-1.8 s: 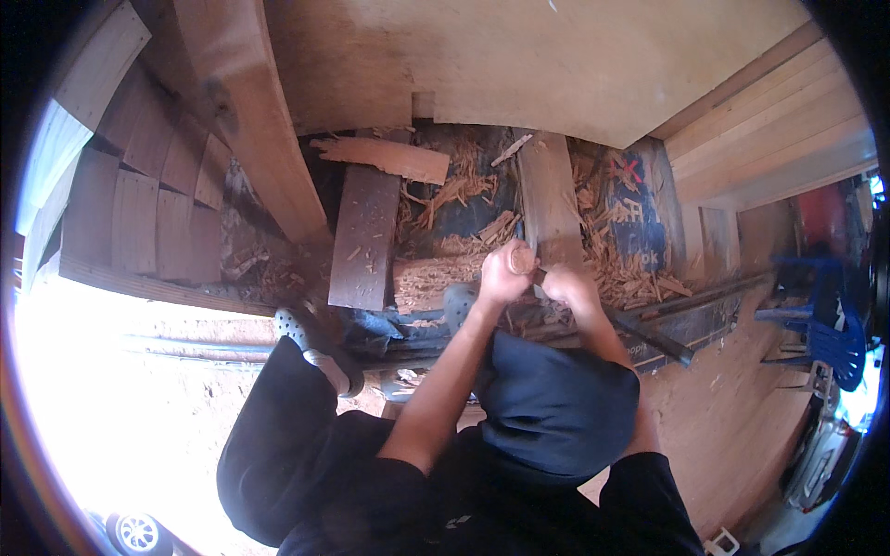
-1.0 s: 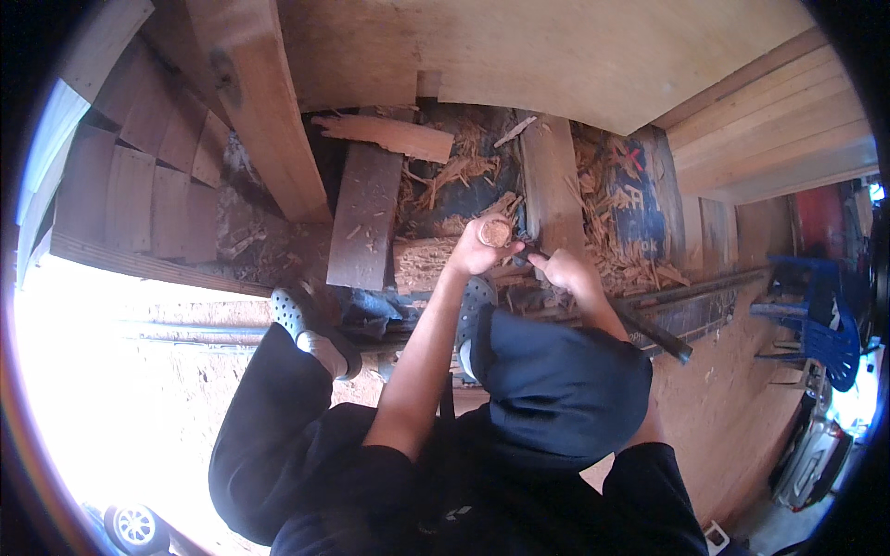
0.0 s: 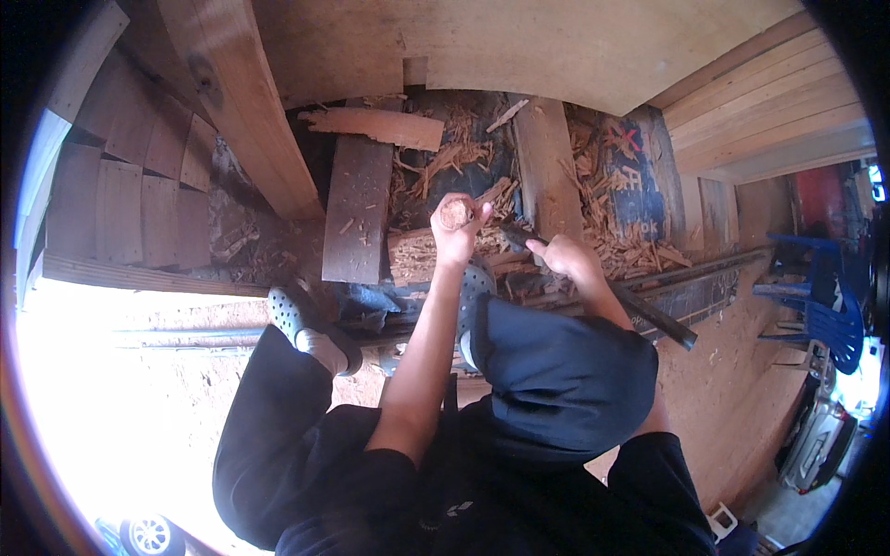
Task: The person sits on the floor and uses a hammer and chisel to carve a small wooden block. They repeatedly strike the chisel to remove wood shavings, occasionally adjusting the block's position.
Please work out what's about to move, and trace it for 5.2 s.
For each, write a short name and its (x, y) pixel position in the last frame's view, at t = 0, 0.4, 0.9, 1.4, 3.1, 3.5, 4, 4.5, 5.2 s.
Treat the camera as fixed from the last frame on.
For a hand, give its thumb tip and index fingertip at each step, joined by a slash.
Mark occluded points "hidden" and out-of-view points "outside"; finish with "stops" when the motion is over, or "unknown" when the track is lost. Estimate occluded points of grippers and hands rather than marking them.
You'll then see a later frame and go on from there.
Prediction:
claw hammer with long dark handle: (592, 278) (595, 282) (592, 272) (615, 286) (748, 363) (592, 289) (626, 310) (727, 384) (701, 379)
chisel with round wooden handle: (456, 220) (483, 218) (499, 217) (507, 225) (515, 242) stops
left hand: (488, 209)/(472, 205) (522, 224)/(504, 212) (529, 226)/(515, 218) (533, 232)/(521, 221) (534, 250)/(527, 237) stops
right hand: (527, 240)/(556, 260) (529, 245)/(555, 262) (588, 268)/(587, 294) (620, 300)/(597, 276) (746, 372)/(702, 356) (581, 285)/(590, 297) (627, 314)/(601, 315) (760, 428)/(717, 386) (743, 422)/(713, 373)

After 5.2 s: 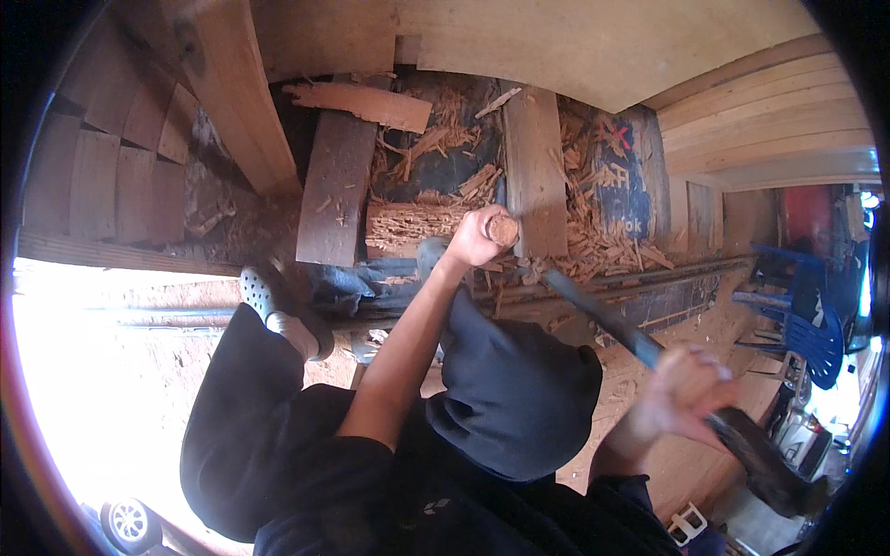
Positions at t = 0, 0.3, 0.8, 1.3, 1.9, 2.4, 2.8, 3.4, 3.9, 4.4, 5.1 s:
claw hammer with long dark handle: (684, 385) (568, 297) (542, 292) (569, 291) (587, 279) (585, 280) (576, 282) (573, 287) (571, 292) (575, 287) (532, 271)
chisel with round wooden handle: (496, 234) (495, 234) (493, 233) (497, 236) (519, 229) (519, 232) (478, 225) (393, 190) (388, 192) (417, 192) (455, 213)
left hand: (511, 238)/(507, 225) (510, 240)/(508, 226) (516, 243)/(506, 228) (527, 244)/(513, 226) (552, 226)/(547, 220) (546, 238)/(544, 221) (505, 228)/(501, 216) (428, 188)/(413, 174) (421, 191)/(408, 177) (457, 198)/(438, 180) (476, 216)/(468, 201)
right hand: (724, 432)/(697, 380) (560, 293)/(559, 316) (538, 283)/(542, 309) (532, 249)/(546, 274) (546, 244)/(555, 265) (540, 245)/(549, 258) (528, 235)/(547, 254) (520, 236)/(542, 257) (523, 239)/(543, 264) (526, 241)/(544, 263) (527, 267)/(530, 295)

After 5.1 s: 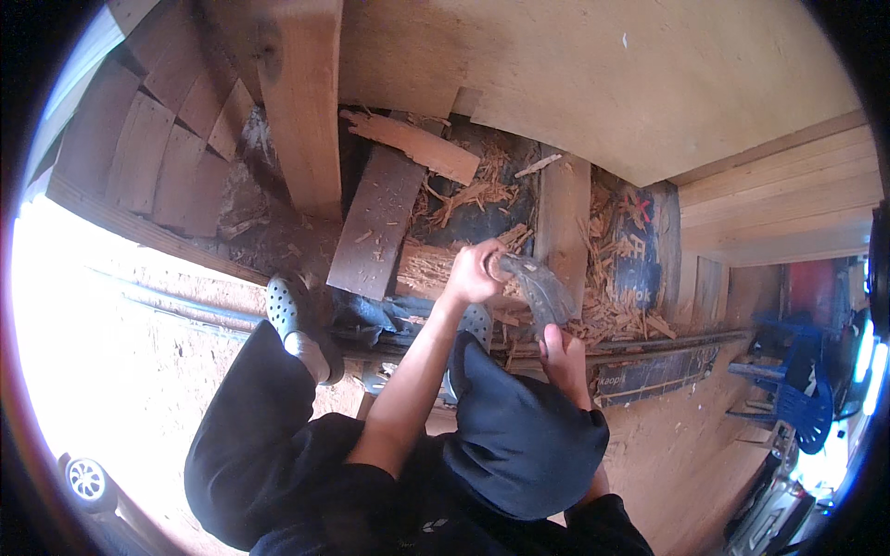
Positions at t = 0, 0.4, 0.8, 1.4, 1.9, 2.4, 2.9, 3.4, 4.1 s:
claw hammer with long dark handle: (552, 331) (731, 417) (562, 321) (569, 309) (598, 341) (698, 389) (737, 396) (619, 319) (688, 350)
chisel with round wooden handle: (488, 267) (493, 264) (486, 252) stops
left hand: (507, 273)/(502, 257) (511, 271)/(501, 255) (502, 254)/(496, 240) (504, 256)/(498, 242) (503, 254)/(497, 239) (499, 253)/(494, 237) (498, 250)/(494, 235) (497, 250)/(494, 235) (494, 259)/(491, 239)
right hand: (549, 326)/(547, 352) (769, 448)/(718, 427) (555, 306)/(550, 333) (567, 302)/(562, 326) (607, 347)/(576, 347) (743, 444)/(697, 387) (763, 429)/(715, 392) (628, 331)/(604, 356) (706, 350)/(658, 357)

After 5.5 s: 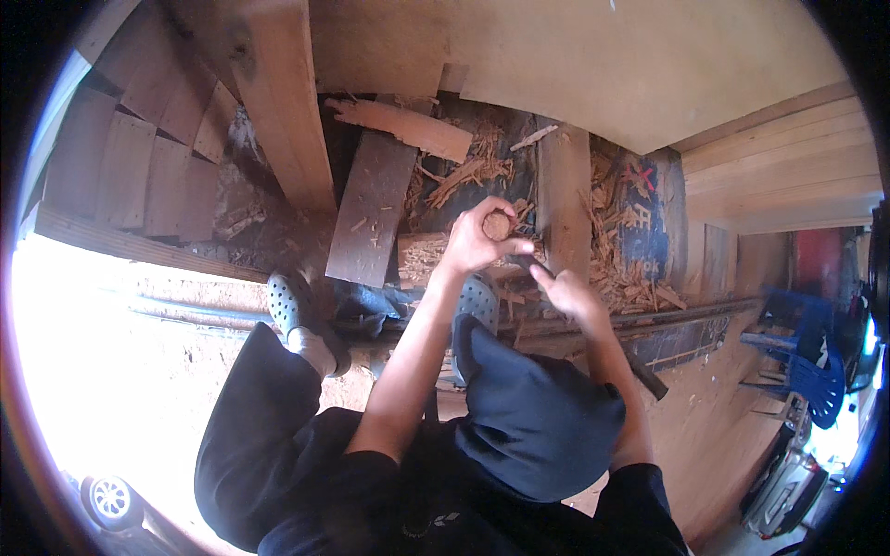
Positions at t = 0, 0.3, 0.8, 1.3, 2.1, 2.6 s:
claw hammer with long dark handle: (587, 317) (595, 307) (601, 291) (597, 308) (587, 295) (585, 298)
left hand: (524, 245)/(505, 217) (521, 238)/(513, 225) (539, 250)/(528, 229) (531, 242)/(527, 223) (557, 253)/(544, 161) unknown
right hand: (534, 266)/(559, 298) (538, 260)/(560, 293) (531, 250)/(562, 284) (527, 252)/(550, 264) (518, 254)/(540, 263) (519, 256)/(542, 266)

